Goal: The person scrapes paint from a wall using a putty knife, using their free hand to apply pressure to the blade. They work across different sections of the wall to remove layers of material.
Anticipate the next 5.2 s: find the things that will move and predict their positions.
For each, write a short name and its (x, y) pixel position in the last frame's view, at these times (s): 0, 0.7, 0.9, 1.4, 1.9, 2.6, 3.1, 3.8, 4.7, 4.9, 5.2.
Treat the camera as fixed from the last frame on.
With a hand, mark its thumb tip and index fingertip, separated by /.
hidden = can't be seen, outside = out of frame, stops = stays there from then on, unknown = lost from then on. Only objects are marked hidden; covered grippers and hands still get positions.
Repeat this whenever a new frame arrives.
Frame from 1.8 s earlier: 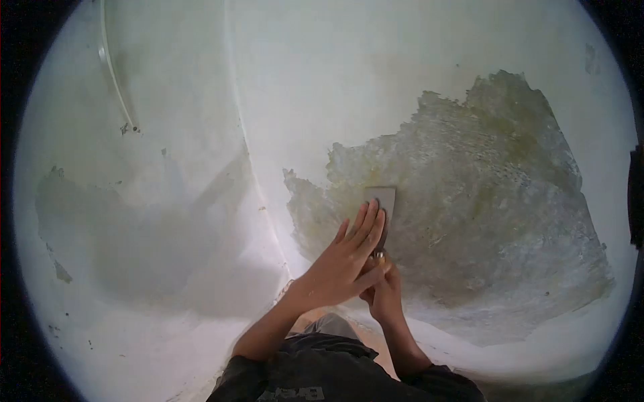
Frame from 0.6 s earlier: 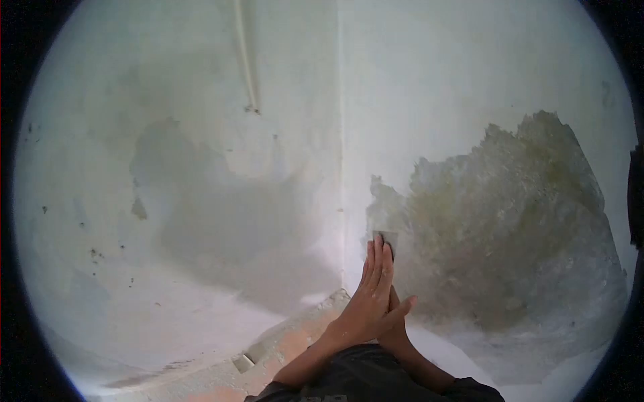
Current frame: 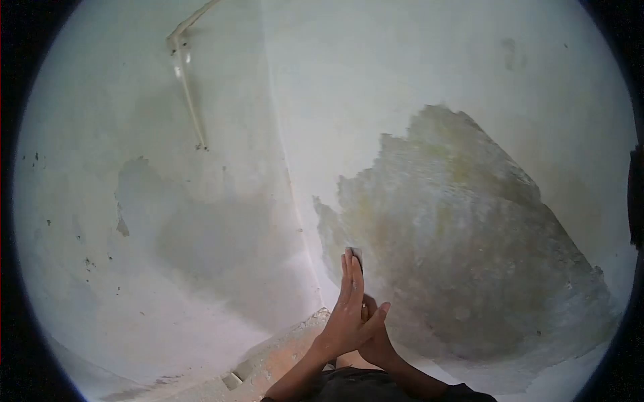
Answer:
putty knife with wooden handle: (359, 279) (415, 206) (417, 198) (405, 199) (409, 206) (412, 203) (413, 200) (410, 203) (407, 200) (400, 192) (398, 206)
left hand: (388, 304)/(354, 255) (434, 235)/(402, 176) (438, 236)/(409, 165) (415, 240)/(408, 159) (411, 244)/(413, 165) (415, 245)/(417, 162) (417, 247)/(414, 161) (415, 239)/(421, 163) (408, 232)/(412, 157) (403, 221)/(403, 148) (398, 233)/(407, 163)
right hand: (346, 322)/(351, 297) (413, 236)/(402, 211) (417, 225)/(408, 200) (406, 222)/(411, 195) (419, 229)/(415, 194) (422, 218)/(422, 193) (417, 221)/(417, 188) (417, 225)/(413, 193) (410, 214)/(408, 188) (400, 205)/(400, 179) (395, 218)/(407, 198)

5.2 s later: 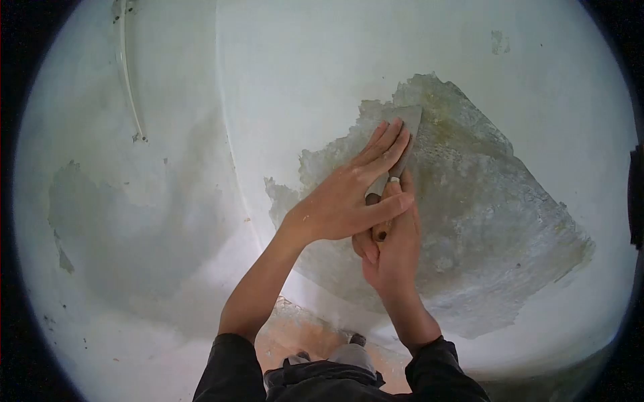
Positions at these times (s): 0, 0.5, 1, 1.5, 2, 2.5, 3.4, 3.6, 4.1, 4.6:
putty knife with wooden handle: (396, 171) (403, 169) (399, 164) (400, 162) (403, 161) (411, 166) (410, 161) (411, 158) (414, 152) (417, 157)
left hand: (410, 195)/(399, 129) (416, 201)/(409, 129) (413, 194)/(406, 128) (413, 186)/(408, 123) (414, 185)/(409, 122) (423, 189)/(418, 123) (424, 186)/(416, 119) (424, 181)/(416, 116) unknown
right hand: (399, 182)/(393, 164) (411, 184)/(396, 156) (413, 180)/(394, 155) (413, 176)/(393, 149) (412, 175)/(392, 151) (424, 178)/(405, 152) (420, 173)/(405, 148) (418, 173)/(404, 146) (420, 173)/(407, 150) (422, 170)/(406, 150)

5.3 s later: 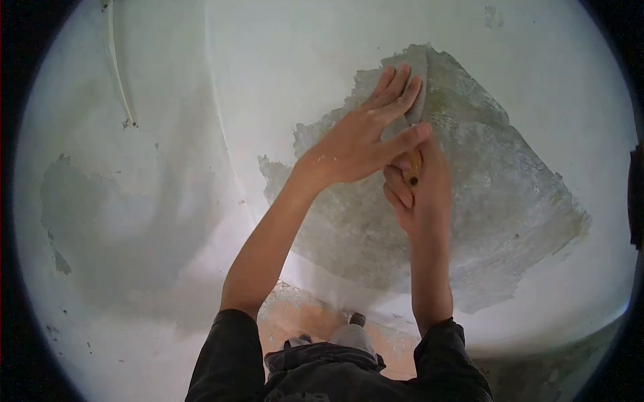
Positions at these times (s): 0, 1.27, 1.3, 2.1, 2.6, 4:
putty knife with wooden handle: (415, 116) (419, 110) (424, 111) (398, 112) (367, 316) (351, 257)
right hand: (425, 133)/(403, 133) (426, 128)/(405, 118) (426, 127)/(405, 118) (407, 130)/(387, 126) (362, 321)/(363, 323) (358, 269)/(342, 252)

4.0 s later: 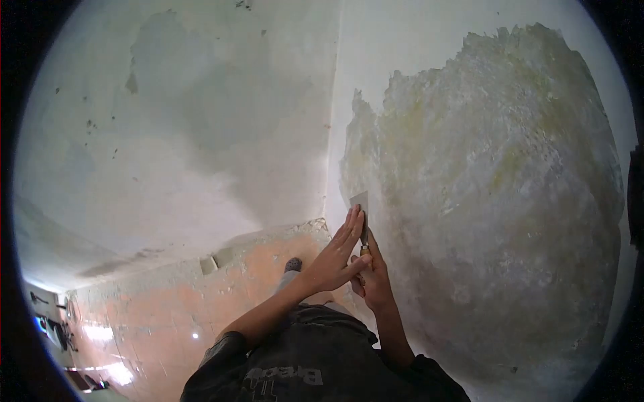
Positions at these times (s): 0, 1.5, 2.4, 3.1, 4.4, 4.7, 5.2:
putty knife with wooden handle: (364, 235) (374, 147) (400, 121) (396, 112) (394, 115) stops
right hand: (360, 251)/(364, 225) (367, 152)/(378, 147) (385, 157)/(385, 124) (374, 129)/(391, 116) (387, 120)/(387, 108) (386, 113)/(394, 104) (375, 124)/(391, 113)

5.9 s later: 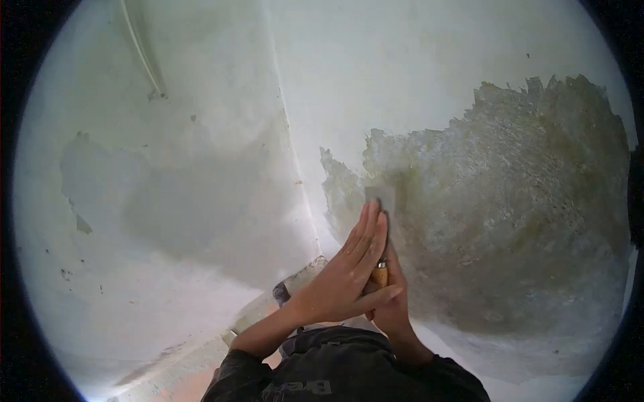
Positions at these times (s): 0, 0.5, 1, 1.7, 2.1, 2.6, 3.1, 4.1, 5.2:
putty knife with wooden handle: (383, 249) (370, 275) (381, 260) (384, 238) (385, 241) (401, 217) (406, 217) (415, 222) (422, 215)
left hand: (399, 288)/(386, 213) (387, 300)/(362, 251) (398, 286)/(377, 231) unknown
right hand: (384, 268)/(383, 228) (375, 295)/(366, 268) (380, 274)/(376, 253) (377, 255)/(380, 231) (378, 259)/(379, 234) (402, 242)/(392, 206) (395, 247)/(393, 213) (402, 243)/(412, 203) (421, 241)/(422, 197)

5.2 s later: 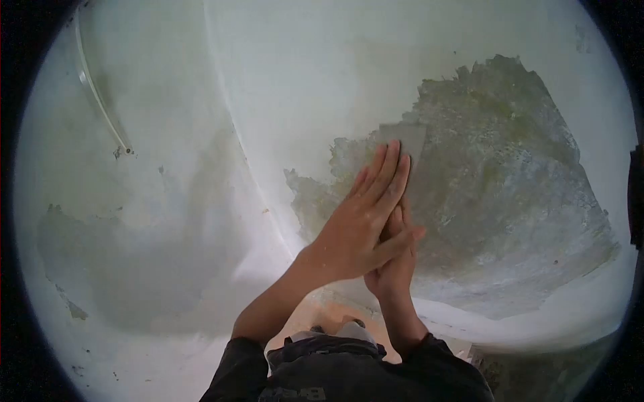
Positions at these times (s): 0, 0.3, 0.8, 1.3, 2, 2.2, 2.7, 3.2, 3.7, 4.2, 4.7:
left hand: (418, 234)/(405, 155) (415, 231)/(408, 154) (411, 224)/(404, 149) (413, 231)/(410, 156) (417, 223)/(406, 147) (415, 234)/(409, 158) (419, 229)/(405, 152) (413, 221)/(407, 148) (418, 225)/(408, 146) (420, 228)/(411, 150) (423, 223)/(413, 141)
right hand: (406, 210)/(392, 179) (395, 211)/(385, 187) (388, 213)/(383, 186) (402, 214)/(392, 185) (401, 202)/(388, 185) (393, 212)/(382, 189) (404, 213)/(390, 185) (381, 213)/(373, 191) (398, 208)/(386, 183) (404, 211)/(391, 188) (409, 202)/(394, 182)

